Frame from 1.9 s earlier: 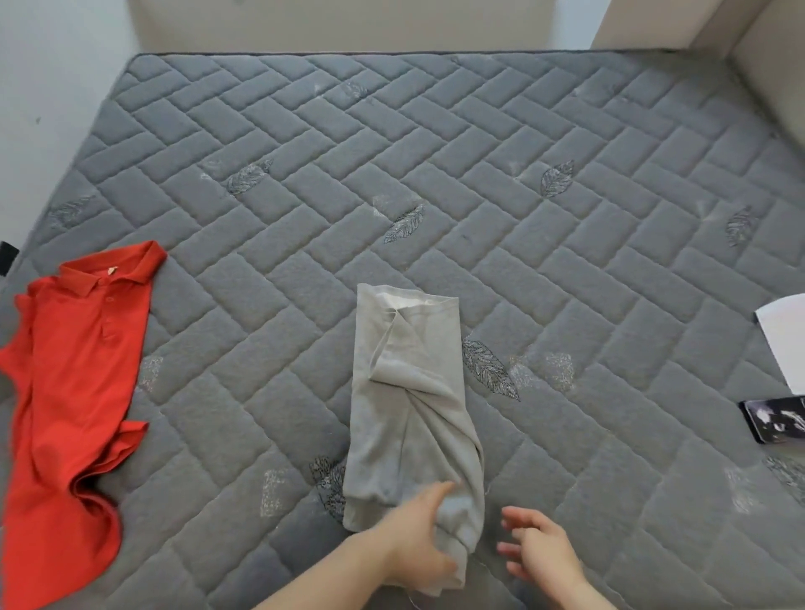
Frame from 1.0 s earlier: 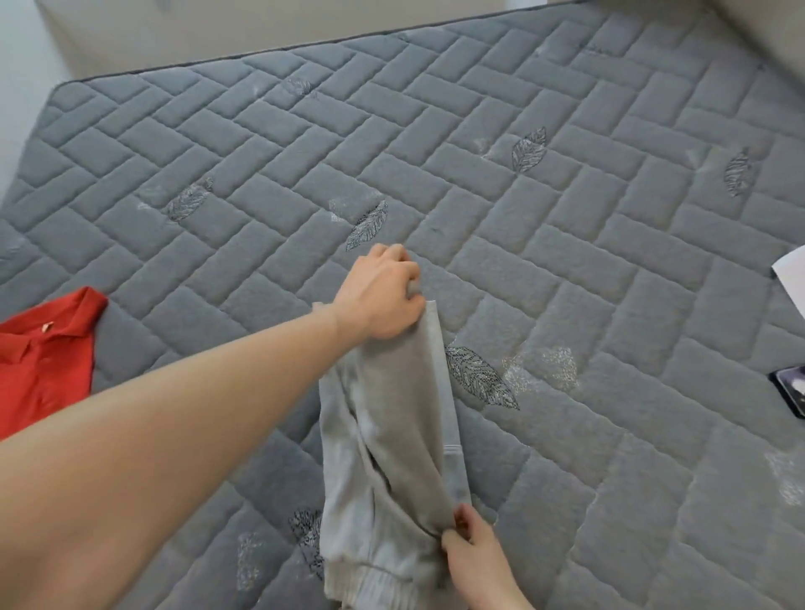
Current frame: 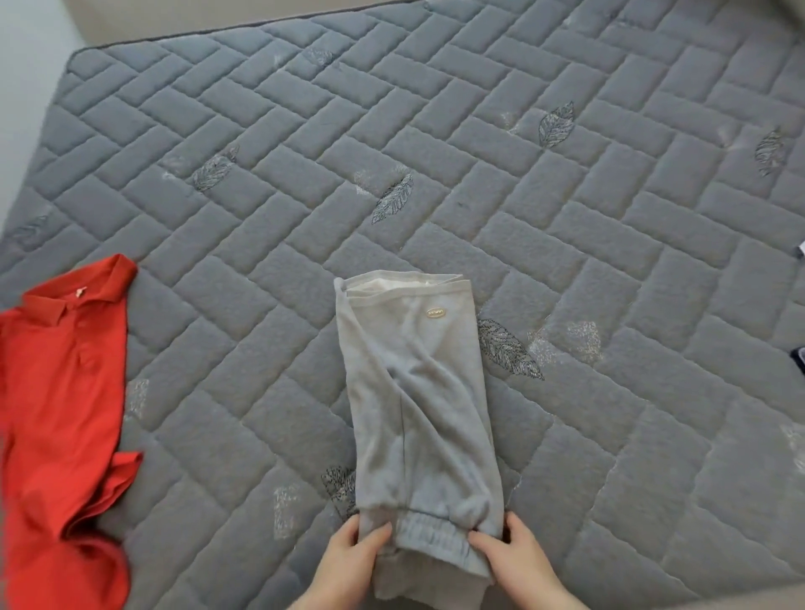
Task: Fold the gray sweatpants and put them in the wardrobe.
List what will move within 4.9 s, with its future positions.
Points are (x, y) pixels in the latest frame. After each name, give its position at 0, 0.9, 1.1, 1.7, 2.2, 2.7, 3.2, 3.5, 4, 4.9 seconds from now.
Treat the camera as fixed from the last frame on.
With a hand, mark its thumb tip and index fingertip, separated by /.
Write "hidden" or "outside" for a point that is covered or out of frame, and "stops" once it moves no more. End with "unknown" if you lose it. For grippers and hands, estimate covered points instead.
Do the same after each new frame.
gray sweatpants: (419, 434) (403, 514) (405, 452) (414, 423) (419, 426) (420, 461) (439, 471) (468, 512) outside hidden
left hand: (395, 539)/(392, 532) (343, 567)/(345, 511) (339, 470)/(359, 472) (388, 387)/(345, 350) (394, 419)/(391, 415) (400, 405)/(363, 349) (435, 452)/(433, 396) (445, 478)/(438, 445) outside unknown
right hand: (464, 538)/(478, 514) (472, 581)/(470, 550) (490, 460)/(468, 486) (449, 419)/(494, 394) (448, 403)/(453, 409) (489, 461)/(524, 467) (450, 485)/(475, 481) (506, 509)/(524, 487) unknown

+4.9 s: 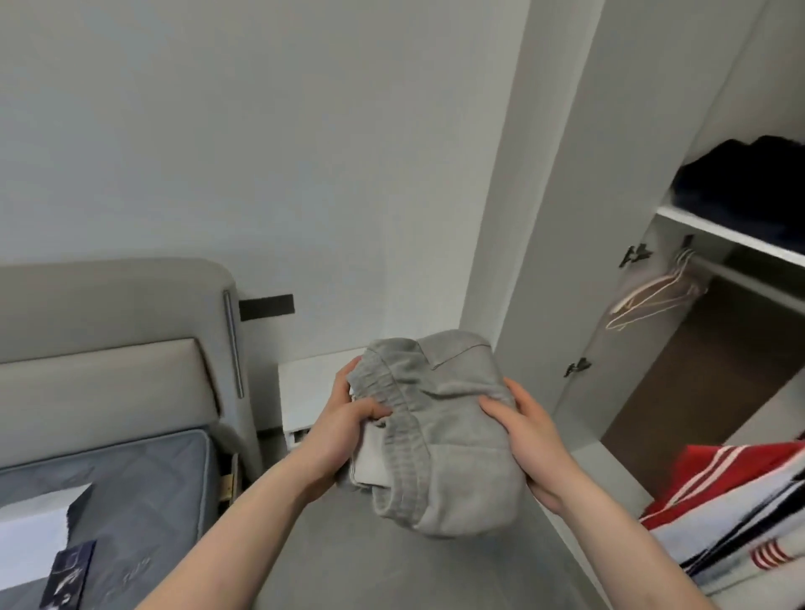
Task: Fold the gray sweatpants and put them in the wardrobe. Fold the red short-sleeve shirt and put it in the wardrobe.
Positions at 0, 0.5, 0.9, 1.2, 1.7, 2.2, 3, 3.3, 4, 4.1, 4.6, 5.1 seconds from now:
gray sweatpants: (435, 430) (594, 292) (776, 244) outside outside outside outside outside hidden hidden hidden hidden
left hand: (388, 416)/(377, 359) (555, 265)/(557, 241) (736, 215)/(746, 198) outside outside outside outside outside outside outside unknown
right hand: (478, 401)/(472, 380) (656, 273)/(661, 258) outside outside outside outside outside outside outside outside unknown

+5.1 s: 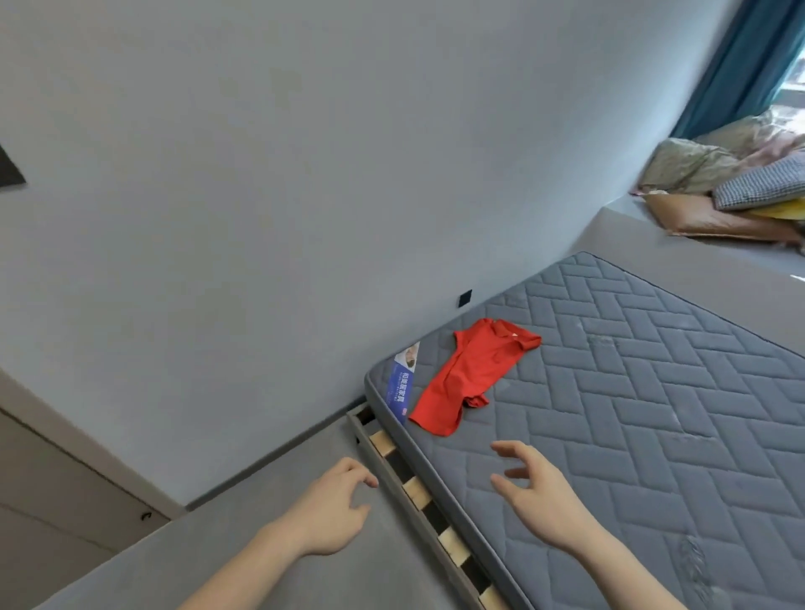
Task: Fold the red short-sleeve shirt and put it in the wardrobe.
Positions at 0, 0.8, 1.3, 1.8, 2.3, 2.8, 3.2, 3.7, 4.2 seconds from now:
red short-sleeve polo shirt: (472, 370) (472, 370) (472, 370) (483, 335) (439, 351) (457, 344) (505, 333) (543, 375) (621, 296)
left hand: (367, 502)/(378, 485) (438, 416)/(443, 416) (436, 432)/(442, 425) (461, 334)/(466, 325) (472, 261)/(475, 268) (494, 262)/(496, 271) (480, 259)/(489, 264) (511, 257)/(506, 262) (564, 174)/(576, 179)
right hand: (492, 476)/(490, 447) (522, 420)/(528, 408) (496, 427)/(504, 407) (501, 380)/(508, 370) (464, 326)/(498, 313) (474, 309)/(474, 295) (547, 330)/(560, 331) (627, 380)/(637, 388) (792, 253)/(784, 265)

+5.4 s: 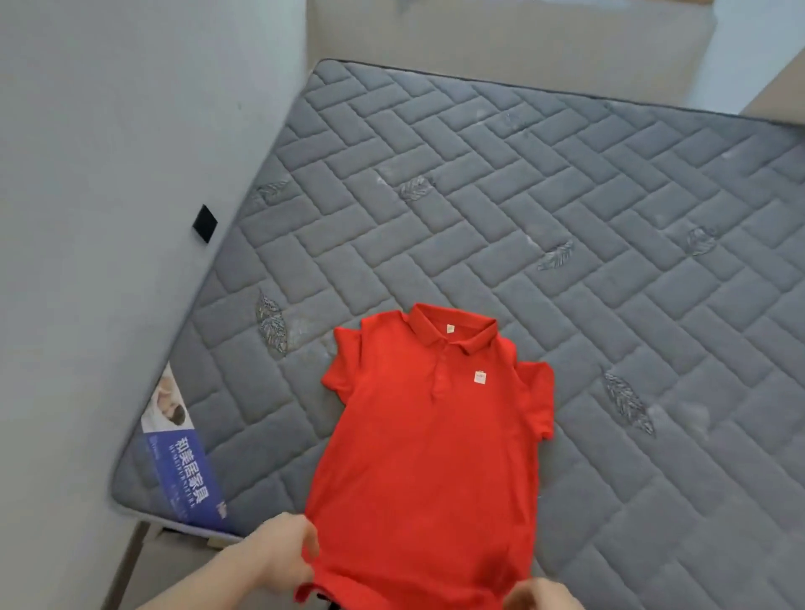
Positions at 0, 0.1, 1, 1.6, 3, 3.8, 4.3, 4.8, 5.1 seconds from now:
red short-sleeve polo shirt: (434, 439) (432, 447) (444, 436) (421, 439) (425, 452) (428, 428) (427, 430) (415, 482) (416, 486)

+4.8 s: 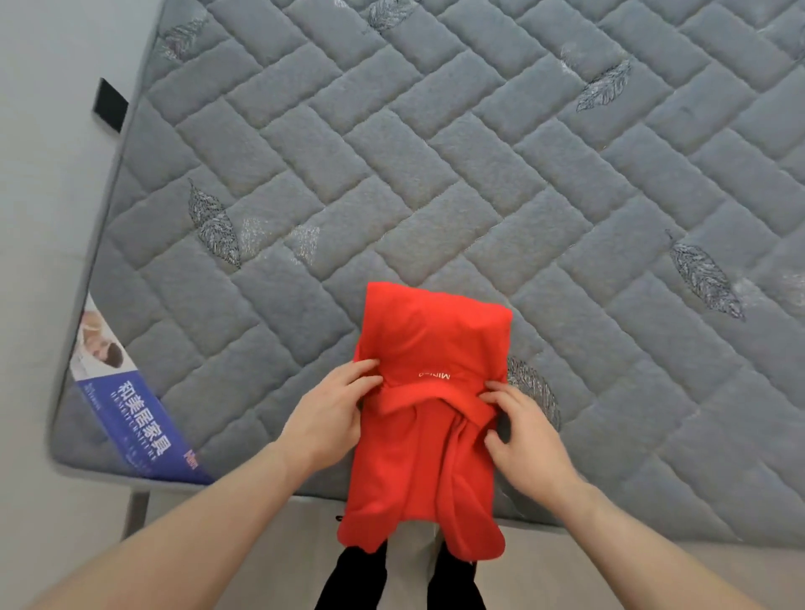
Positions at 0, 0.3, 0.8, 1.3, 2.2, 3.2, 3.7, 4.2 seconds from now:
red short-sleeve polo shirt: (428, 409) (430, 411) (428, 421) (436, 337) (438, 345) (455, 424) hidden hidden
left hand: (347, 406)/(381, 379) (371, 518)/(353, 490) (352, 486)/(343, 471) (363, 312)/(373, 306) (403, 296)/(405, 304) (404, 366)/(400, 341) unknown
right hand: (491, 436)/(475, 402) (459, 511)/(492, 481) (480, 486)/(499, 486) (502, 324)/(500, 326) (501, 311)/(517, 304) (528, 400)/(519, 388) unknown

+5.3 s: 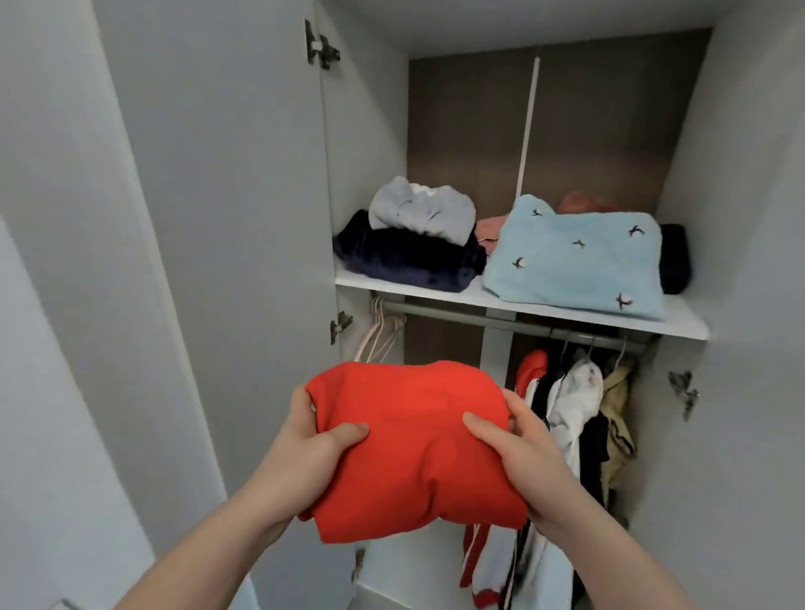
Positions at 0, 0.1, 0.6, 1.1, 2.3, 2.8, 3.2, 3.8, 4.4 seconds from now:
red short-sleeve polo shirt: (413, 447) (430, 408) (515, 245) (580, 192) (564, 229) stops
left hand: (364, 417)/(345, 384) (383, 386)/(364, 353) (478, 226)/(463, 210) (551, 169)/(531, 162) (555, 234)/(545, 222) (542, 243)/(535, 216) (429, 307)/(428, 270) (149, 365)/(61, 285) (230, 365)/(155, 307)
right hand: (465, 411)/(472, 381) (477, 384)/(485, 357) (554, 232)/(555, 221) (618, 178)/(634, 165) (569, 234)/(580, 225) (571, 239)/(586, 213) (492, 302)/(493, 274) (320, 399)/(315, 357) (413, 467)/(407, 409)

